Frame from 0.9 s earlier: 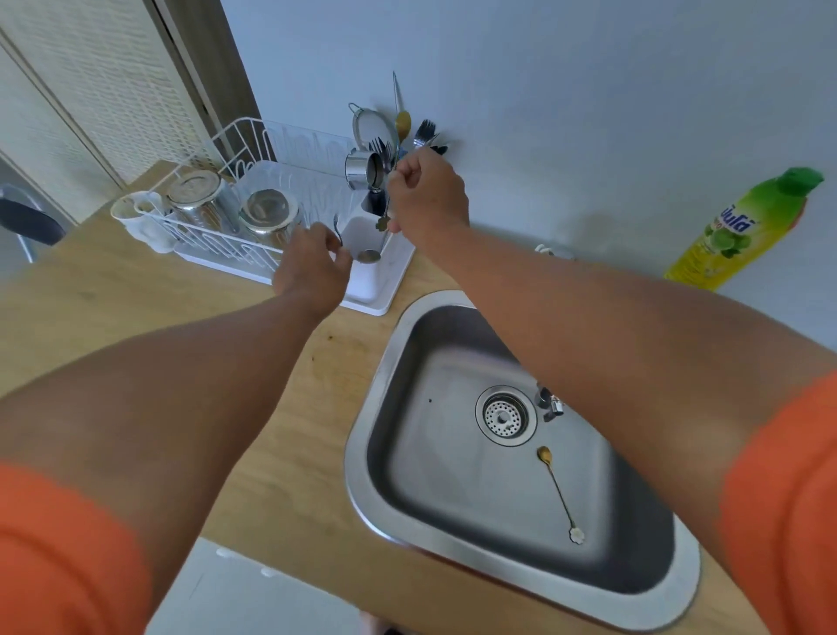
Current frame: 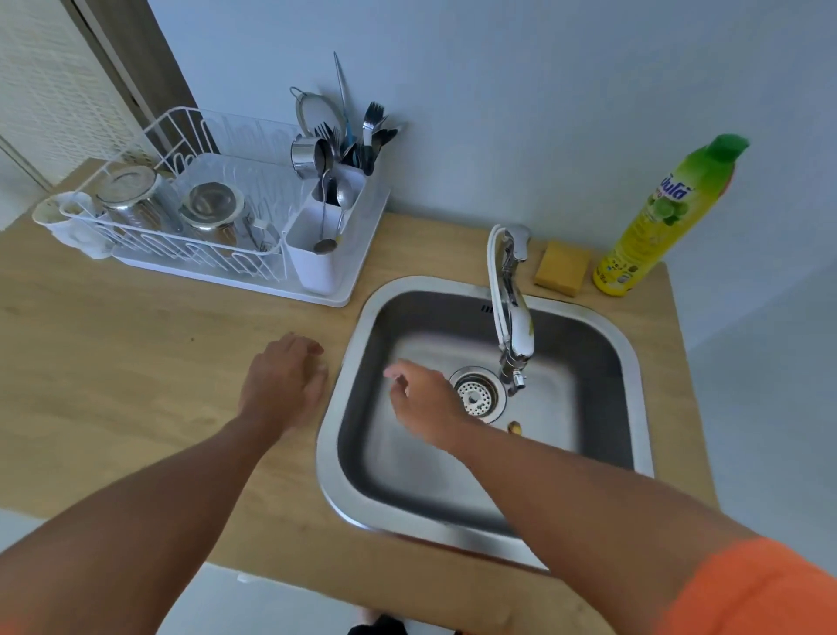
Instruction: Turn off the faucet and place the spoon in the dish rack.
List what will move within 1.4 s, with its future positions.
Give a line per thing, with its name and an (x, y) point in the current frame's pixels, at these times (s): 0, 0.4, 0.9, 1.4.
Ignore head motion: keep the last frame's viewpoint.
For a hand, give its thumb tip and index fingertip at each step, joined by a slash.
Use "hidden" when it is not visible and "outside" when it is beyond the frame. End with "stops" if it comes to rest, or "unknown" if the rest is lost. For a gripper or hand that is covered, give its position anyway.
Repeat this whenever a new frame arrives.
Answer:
small gold spoon with flower-shaped end: (515, 429) (527, 432) (524, 447) (430, 388)
left hand: (318, 370)/(311, 361) (328, 377)/(328, 346) (327, 376)/(327, 340) (326, 375)/(328, 339)
right hand: (398, 382)/(386, 377) (516, 451)/(514, 443) (531, 460)/(532, 457) (432, 398)/(435, 401)

